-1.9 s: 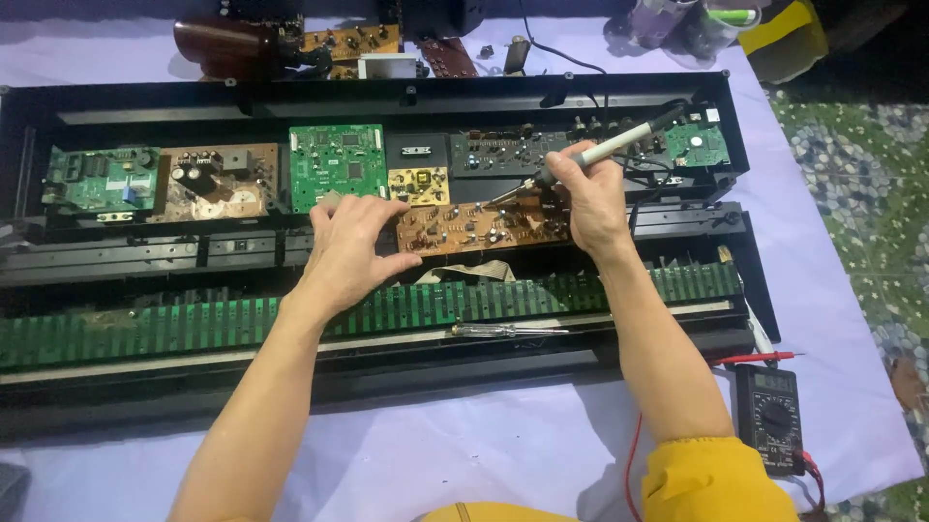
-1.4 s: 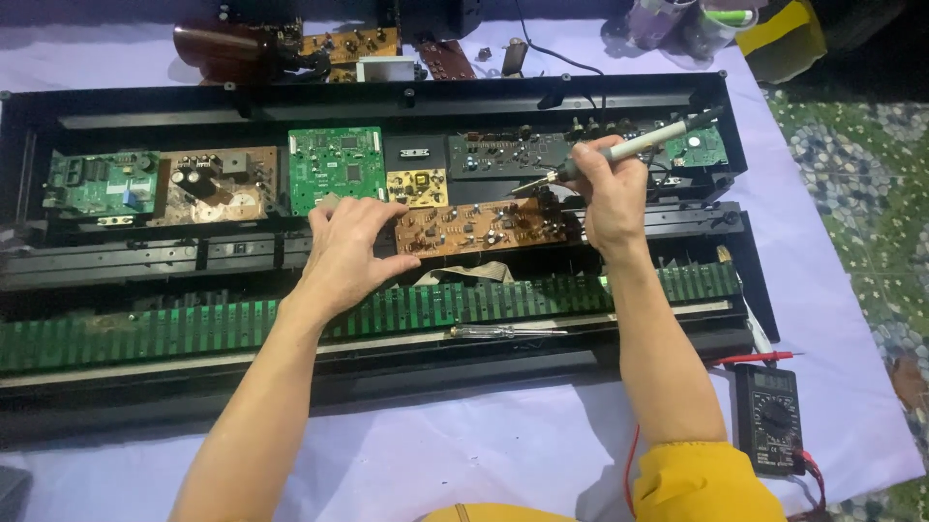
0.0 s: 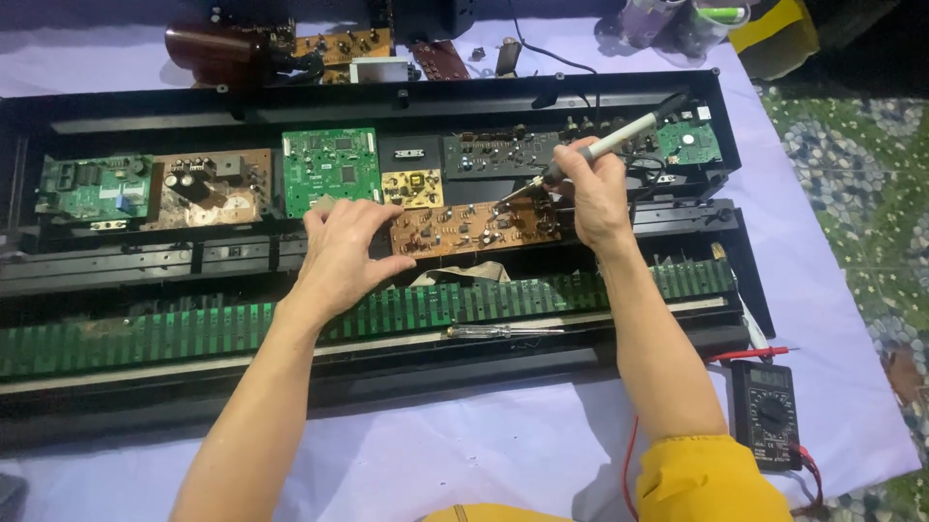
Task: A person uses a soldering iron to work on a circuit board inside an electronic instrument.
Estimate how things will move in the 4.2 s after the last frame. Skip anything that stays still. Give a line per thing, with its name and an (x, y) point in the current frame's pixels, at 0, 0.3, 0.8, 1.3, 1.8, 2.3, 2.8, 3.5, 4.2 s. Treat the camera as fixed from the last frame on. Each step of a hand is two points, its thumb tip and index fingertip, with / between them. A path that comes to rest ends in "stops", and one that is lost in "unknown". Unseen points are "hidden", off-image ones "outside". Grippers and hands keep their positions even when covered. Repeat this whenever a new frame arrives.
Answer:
soldering iron with white and grey handle: (594, 151) (612, 149) (613, 149) (595, 152) stops
right hand: (556, 143)/(561, 157) (580, 139)/(580, 154) (581, 143)/(580, 159) (551, 154)/(554, 165) (559, 151)/(561, 164) (559, 151)/(562, 165) (564, 147)/(565, 161) (571, 145)/(573, 159) (561, 148)/(563, 164)

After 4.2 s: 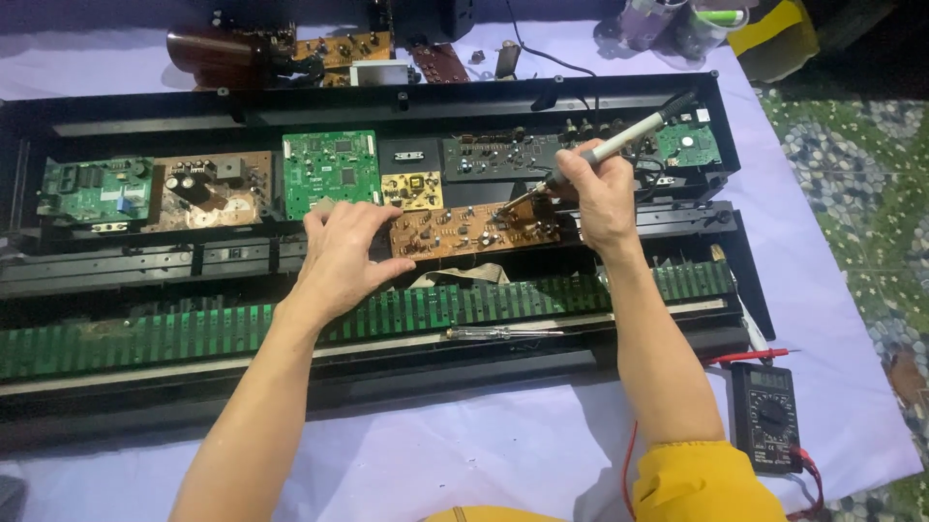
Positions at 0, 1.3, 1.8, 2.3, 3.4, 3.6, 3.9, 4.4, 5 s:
soldering iron with white and grey handle: (599, 152) (594, 155) (588, 161) (587, 161) (580, 163) (571, 166) (568, 168) (569, 170) (577, 168)
right hand: (560, 150)/(562, 166) (556, 150)/(561, 164) (545, 161)/(550, 173) (541, 160)/(547, 173) (530, 167)/(534, 169) (527, 173)/(529, 174) (523, 174)/(527, 173) (521, 178)/(526, 172) (525, 172)/(531, 166)

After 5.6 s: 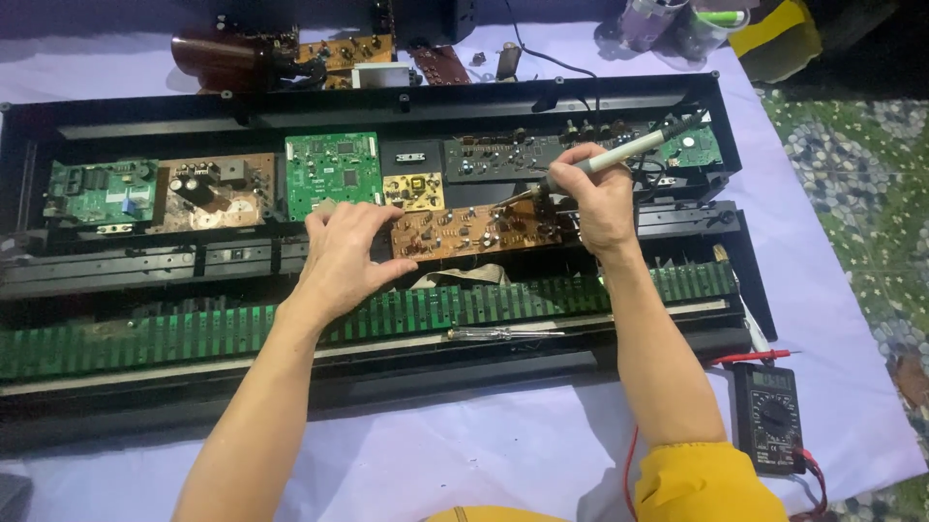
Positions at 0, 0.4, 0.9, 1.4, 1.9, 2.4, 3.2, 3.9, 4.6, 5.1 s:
soldering iron with white and grey handle: (594, 164) (589, 165) (578, 169) (578, 170) (581, 170) (572, 172) (571, 173) stops
right hand: (545, 164)/(549, 163) (542, 166)/(546, 166) (532, 171)/(534, 169) (527, 177)/(532, 172) (530, 175)/(535, 169) (524, 179)/(528, 170) (528, 180)/(532, 171) (525, 185)/(531, 173) (526, 182)/(530, 173) (517, 191)/(522, 178)

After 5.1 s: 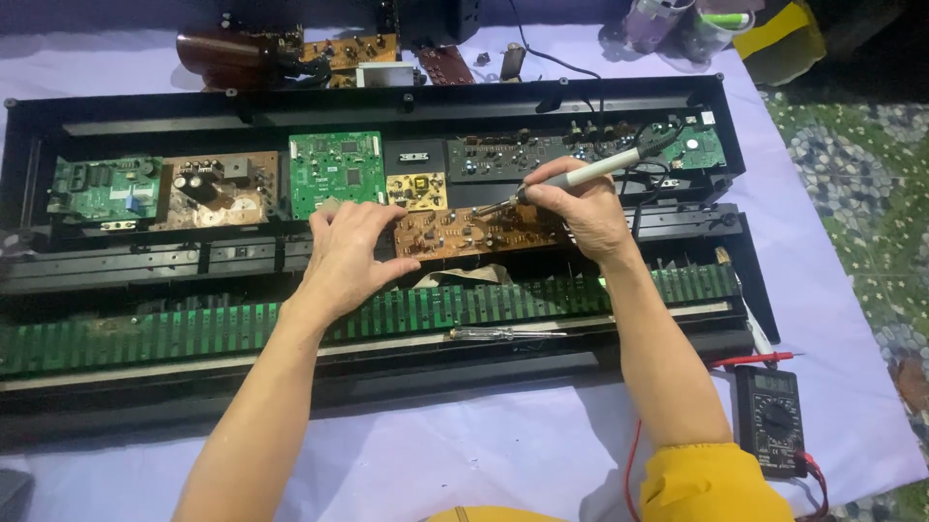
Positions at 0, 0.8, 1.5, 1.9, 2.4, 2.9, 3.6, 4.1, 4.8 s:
soldering iron with white and grey handle: (570, 178) (572, 180) (567, 184) (567, 186) (631, 171) (627, 185) (628, 186) (622, 189) (620, 189)
right hand: (521, 191)/(526, 179) (523, 195)/(527, 180) (517, 199)/(520, 186) (516, 206)/(519, 189) (586, 169)/(586, 166) (583, 179)/(584, 176) (579, 186)/(582, 177) stops

